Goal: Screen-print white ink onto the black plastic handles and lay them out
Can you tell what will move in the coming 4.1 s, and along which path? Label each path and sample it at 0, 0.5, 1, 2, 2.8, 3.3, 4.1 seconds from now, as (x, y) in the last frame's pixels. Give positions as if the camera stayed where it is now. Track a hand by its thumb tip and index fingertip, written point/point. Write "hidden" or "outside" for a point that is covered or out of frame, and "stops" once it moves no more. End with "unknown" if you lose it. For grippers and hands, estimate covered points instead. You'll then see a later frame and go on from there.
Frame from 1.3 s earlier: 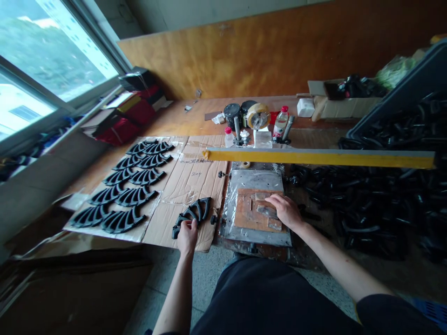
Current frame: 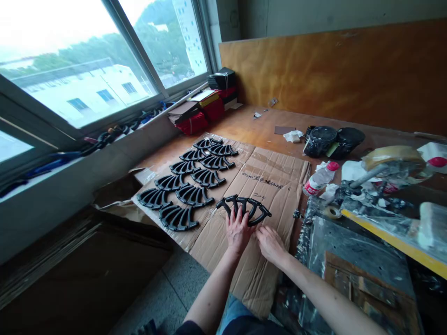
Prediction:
aluminium screen-printing frame: (412, 223) (412, 223) (412, 223) (412, 223) outside (414, 333) outside
small ink squeegee: (434, 223) (434, 223) (434, 223) (434, 223) (434, 223) (393, 287) (406, 278)
black plastic handle: (262, 214) (267, 160) (261, 147) (282, 162) stops
black plastic handle: (253, 209) (263, 157) (256, 146) (277, 162) stops
black plastic handle: (244, 207) (257, 153) (252, 145) (273, 161) stops
black plastic handle: (235, 207) (252, 150) (247, 144) (269, 161) stops
black plastic handle: (225, 206) (248, 152) (241, 147) (264, 161) stops
left hand: (253, 226)/(248, 213) (262, 175)/(263, 167) (259, 165)/(255, 155) (329, 264)/(314, 253) (408, 308)/(385, 292) (344, 293)/(327, 268) (364, 306)/(336, 267)
right hand: (260, 238)/(254, 234) (258, 241)/(249, 226) (258, 237)/(249, 224) outside unknown

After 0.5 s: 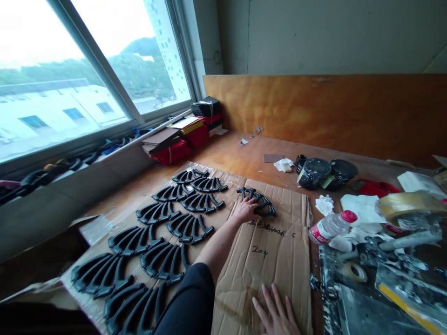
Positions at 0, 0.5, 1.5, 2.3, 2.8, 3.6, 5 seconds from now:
aluminium screen-printing frame: (423, 293) (423, 293) (423, 293) outside outside outside outside
black plastic handle: (267, 206) (256, 185) (289, 213) stops
black plastic handle: (261, 201) (250, 184) (284, 213) stops
black plastic handle: (254, 196) (245, 183) (279, 214) stops
black plastic handle: (248, 194) (239, 183) (273, 214) stops
black plastic handle: (242, 194) (232, 185) (268, 217) stops
left hand: (259, 218)/(259, 206) (253, 203)/(248, 191) outside unknown
right hand: (265, 327)/(251, 301) (264, 321)/(250, 298) outside unknown

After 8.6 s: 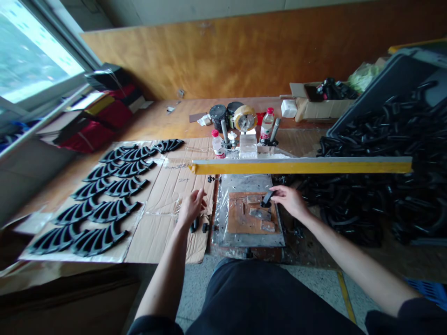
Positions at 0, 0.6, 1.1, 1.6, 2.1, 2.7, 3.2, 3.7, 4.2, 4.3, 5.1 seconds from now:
aluminium screen-printing frame: (278, 164) (278, 164) (271, 195) (260, 207) (260, 207) (268, 205) (279, 164) stops
small ink squeegee: (248, 146) (248, 146) (248, 146) (247, 186) (248, 211) (249, 146) (249, 146) (249, 146) (249, 146) (249, 146) (247, 198)
black plastic handle: (268, 197) (253, 207) hidden hidden hidden hidden (252, 205) (173, 235) (178, 228) stops
black plastic handle: hidden (306, 228) (306, 228) (306, 228) (306, 228) (306, 228) (306, 228) (301, 223) (251, 208) (251, 208) hidden
left hand: (207, 186)/(209, 193) (210, 163)/(220, 169) (212, 184)/(224, 183) (230, 210)/(227, 204) (229, 210)/(228, 208) (220, 197)/(227, 197) (252, 207)/(257, 213) (181, 225)/(189, 233) (199, 183)/(204, 186) (203, 168)/(217, 169) (230, 213)/(227, 205)
right hand: (272, 198)/(269, 191) (256, 213)/(252, 205) unknown

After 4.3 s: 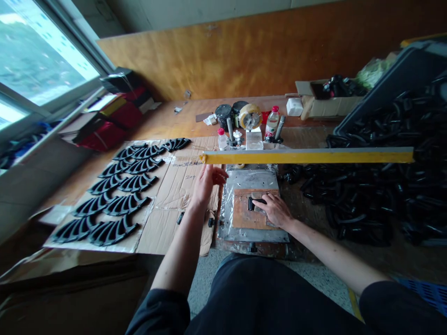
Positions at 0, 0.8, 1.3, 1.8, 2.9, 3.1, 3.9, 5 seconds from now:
aluminium screen-printing frame: (283, 154) (283, 154) (283, 154) hidden (282, 160) (282, 160) (271, 205) (266, 204)
small ink squeegee: (254, 140) (252, 194) (257, 211) (255, 142) (255, 142) (255, 142) (255, 142) (258, 201)
black plastic handle: (256, 203) hidden hidden hidden hidden (182, 225) stops
left hand: (210, 163)/(223, 164) (235, 208)/(233, 200) (235, 208)/(232, 202) unknown
right hand: (264, 207)/(253, 203) (257, 196)/(256, 198) (266, 210)/(257, 212) (291, 150)/(289, 145) (309, 185)/(306, 189) (301, 183)/(298, 182) (298, 173)/(291, 167) (260, 203)/(255, 201)

